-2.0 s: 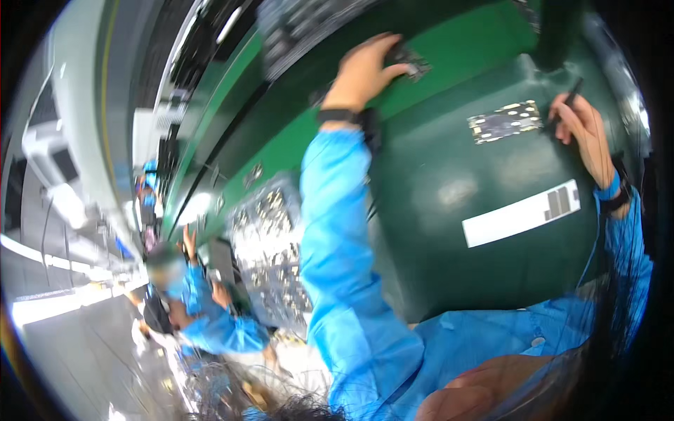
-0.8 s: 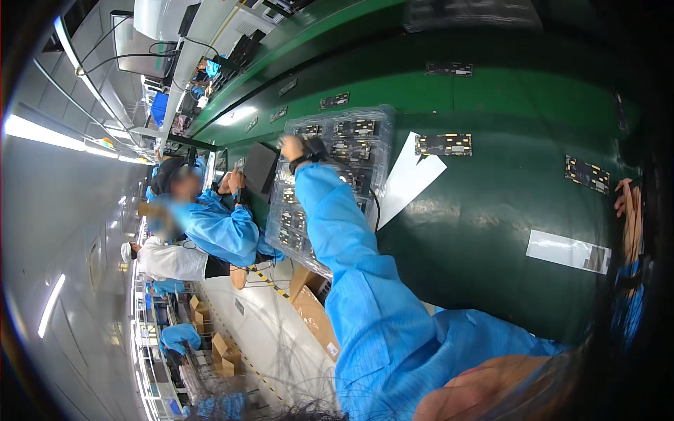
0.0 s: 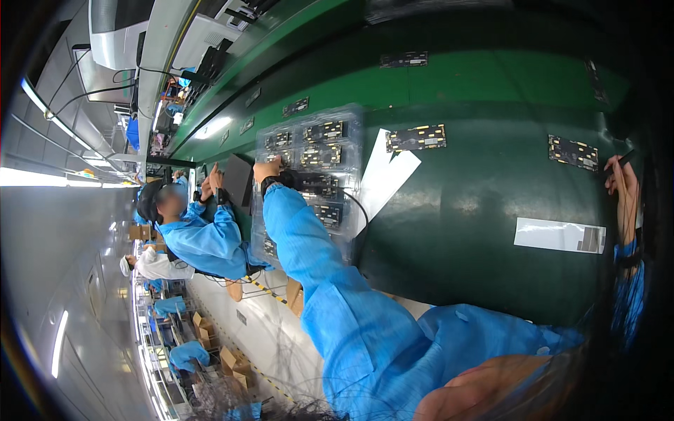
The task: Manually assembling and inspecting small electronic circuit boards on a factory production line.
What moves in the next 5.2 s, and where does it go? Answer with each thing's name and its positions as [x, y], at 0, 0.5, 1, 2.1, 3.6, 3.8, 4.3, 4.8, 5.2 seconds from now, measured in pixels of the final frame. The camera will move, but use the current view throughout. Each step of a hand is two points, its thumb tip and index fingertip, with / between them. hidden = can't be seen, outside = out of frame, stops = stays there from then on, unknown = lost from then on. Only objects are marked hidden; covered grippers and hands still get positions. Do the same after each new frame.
black tweezers: [621, 160] [617, 151] [626, 162] [612, 145] [617, 154] [622, 159] [622, 163] [622, 167] [623, 171]
left hand: [269, 160]/[261, 170] [254, 165]/[248, 167] [254, 162]/[260, 158] [247, 208]/[235, 213] [248, 230]/[238, 229] [268, 231]/[250, 226] [254, 242]/[255, 242] [257, 235]/[253, 234] [325, 190]/[319, 162]
right hand: [612, 157]/[606, 157] [608, 153]/[603, 151] [619, 164]/[613, 159] [606, 150]/[599, 145] [610, 156]/[603, 151] [616, 163]/[609, 156] [616, 164]/[610, 156] [620, 165]/[613, 157] [618, 167]/[611, 169]

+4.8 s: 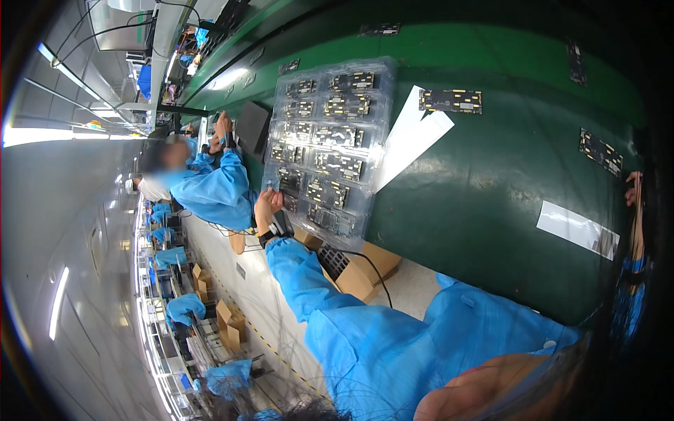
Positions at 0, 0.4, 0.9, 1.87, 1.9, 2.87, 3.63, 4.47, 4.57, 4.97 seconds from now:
black tweezers: [639, 186] [639, 190] [631, 164] hidden hidden hidden hidden hidden hidden hidden
black circuit board: hidden [365, 125] [446, 141] stops
black circuit board: [380, 29] [380, 29] [358, 31] [541, 123] [536, 123] [526, 130] stops
black circuit board: [576, 62] [576, 62] [576, 62] [550, 39] [548, 40] [577, 94] [582, 92] [574, 103] [572, 107] [576, 114]
clear plastic tray: hidden hidden outside outside outside outside outside [321, 79] [323, 114] [338, 139]
left hand: [268, 189]/[264, 187] [349, 144]/[346, 115] [364, 40]/[369, 26] [523, 116]/[538, 91] [519, 106]/[530, 81] outside outside [253, 131]/[256, 118] [263, 176]/[267, 162] [331, 179]/[324, 154]
right hand: [636, 184]/[631, 174] [635, 184]/[628, 184] [634, 181]/[628, 179] [534, 65]/[547, 55] [534, 65]/[546, 54] [584, 129]/[593, 121] [585, 123]/[594, 115] [579, 137]/[583, 121] stops

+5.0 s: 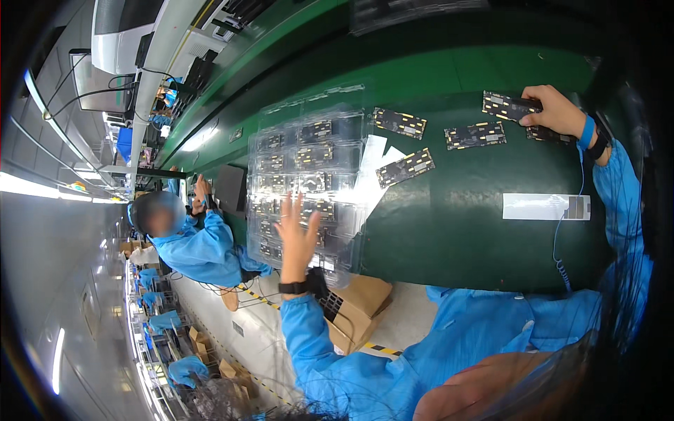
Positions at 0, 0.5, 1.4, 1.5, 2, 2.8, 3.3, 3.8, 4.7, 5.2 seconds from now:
black tweezers: hidden hidden [489, 91] [468, 83] [458, 92] [481, 126] [503, 113] [488, 106] [614, 138] [571, 138]
black circuit board: [399, 123] [399, 123] [399, 123] [399, 123] [399, 123] [399, 123] [323, 98] [312, 131] hidden hidden
black circuit board: [405, 167] [405, 167] [408, 157] [402, 154] [308, 133] [306, 130] hidden hidden hidden hidden
black circuit board: [475, 135] [475, 135] [475, 135] [475, 135] [475, 135] [471, 146] [478, 142] [455, 144] hidden hidden
black circuit board: [512, 106] [509, 107] [463, 115] [441, 106] [430, 113] [484, 136] [484, 135] [456, 134] hidden hidden
left hand: [306, 222]/[297, 200] [309, 236]/[291, 214] [408, 166]/[402, 144] [393, 157]/[390, 141] [315, 154]/[310, 129] [288, 138]/[277, 133] [332, 116]/[319, 106] [323, 183]/[294, 166] [294, 197]/[287, 184] [532, 172]/[544, 141]
right hand: [524, 124]/[526, 109] [521, 125]/[525, 109] [478, 117]/[485, 119] [458, 110]/[467, 113] [445, 116]/[451, 121] [489, 156]/[489, 127] [495, 142]/[498, 125] [474, 139]/[480, 128] [609, 130]/[597, 135] [567, 141]/[566, 133]

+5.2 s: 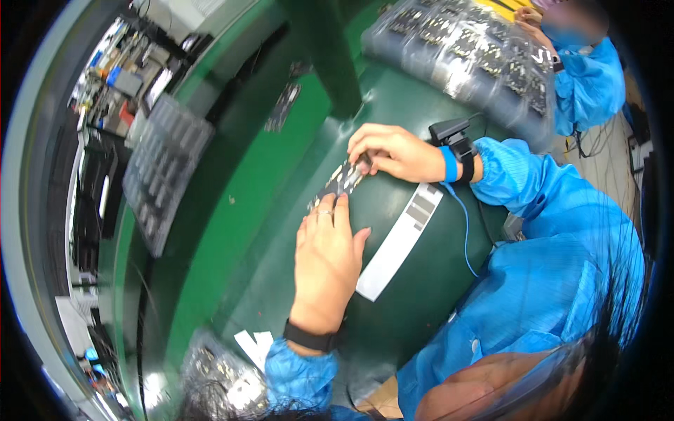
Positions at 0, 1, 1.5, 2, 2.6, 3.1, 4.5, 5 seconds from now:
black tweezers: [364, 158] [378, 179] [386, 195] [381, 198] [328, 166] [329, 167] [341, 150] [336, 151]
black circuit board: [339, 183] [344, 211] [344, 211] [344, 211] [344, 218] [348, 219] [346, 224] [346, 226]
left hand: [362, 237]/[343, 202] [426, 265]/[393, 235] [443, 282]/[412, 249] [437, 286]/[408, 251] [403, 240]/[361, 211] [408, 235]/[362, 211] [416, 232]/[375, 199] [416, 230]/[375, 198]
right hand: [364, 165]/[356, 161] [379, 205]/[371, 198] [389, 221]/[385, 208] [382, 223]/[381, 213] [332, 189]/[336, 183] [335, 192]/[339, 184] [339, 172]/[346, 169] [338, 172]/[345, 172]

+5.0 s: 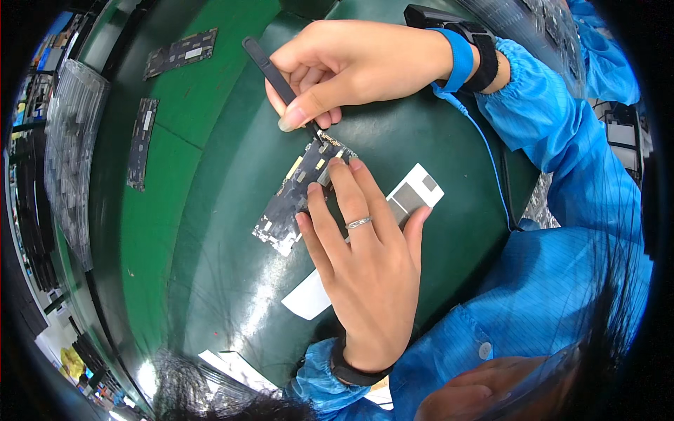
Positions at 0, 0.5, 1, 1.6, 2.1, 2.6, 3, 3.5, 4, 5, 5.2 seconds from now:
black tweezers: [281, 87] [286, 89] [421, 112] [392, 190] [313, 87] [307, 87] [566, 328] [632, 262] [394, 30] [381, 40] [427, 17]
black circuit board: [303, 192] [301, 194] [306, 177] [306, 177] [306, 184] [303, 184] [315, 160] [193, 97] stops
black circuit board: [142, 143] [142, 143] [142, 143] [142, 143] [142, 143] [142, 143] [142, 143] [98, 175] hidden hidden hidden
left hand: [416, 211]/[354, 165] [423, 202]/[352, 153] [485, 255]/[447, 205] [459, 278]/[421, 242] [423, 217]/[361, 177] [425, 211]/[360, 165] [337, 193]/[298, 160] [138, 149]/[107, 143] [196, 375]/[188, 378] [198, 388]/[197, 385] [191, 389]/[188, 389]
right hand: [286, 129]/[299, 123] [301, 133]/[309, 121] [421, 168]/[413, 148] [396, 230]/[391, 210] [312, 127]/[322, 123] [315, 133]/[325, 122] [554, 380]/[473, 385] [611, 342]/[597, 353] outside/[388, 16] outside/[359, 30] outside/[412, 16]

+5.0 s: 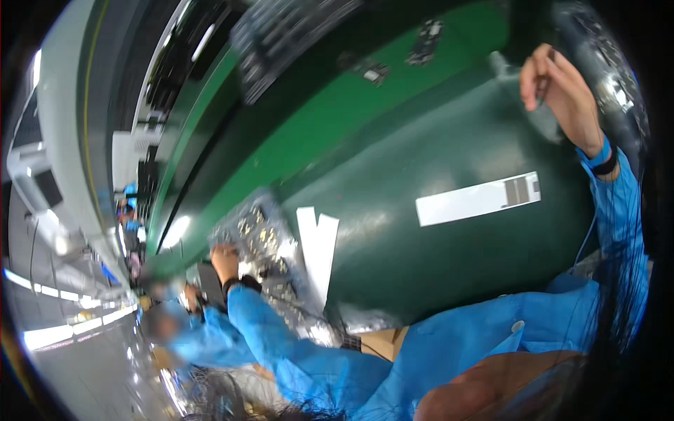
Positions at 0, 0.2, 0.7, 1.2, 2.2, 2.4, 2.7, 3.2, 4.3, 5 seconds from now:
black tweezers: [544, 79] [563, 80] [518, 82] [522, 78] [520, 84] [523, 92] [495, 81] [492, 86] [530, 111] [528, 106]
black circuit board: hidden hidden hidden hidden hidden hidden hidden hidden [469, 114] [479, 144]
white sticker backing strip: [479, 199] [479, 199] [479, 199] [479, 199] [479, 199] [479, 199] [479, 199] [479, 199] [480, 201] [502, 172]
left hand: [226, 247]/[228, 245] [218, 244]/[214, 243] [374, 74]/[366, 51] [376, 63]/[356, 46] [204, 215]/[199, 215] [214, 220]/[209, 217] [202, 241]/[196, 242] [245, 103]/[230, 92] [512, 253]/[520, 205] [467, 138]/[457, 103]
right hand: [548, 55]/[538, 70] [568, 62]/[559, 77] [529, 67]/[517, 78] [516, 63]/[506, 72] [514, 74]/[503, 85] [518, 78]/[509, 89] [501, 78]/[490, 88] [490, 96]/[482, 110] [520, 113]/[511, 115] [515, 120]/[512, 111]

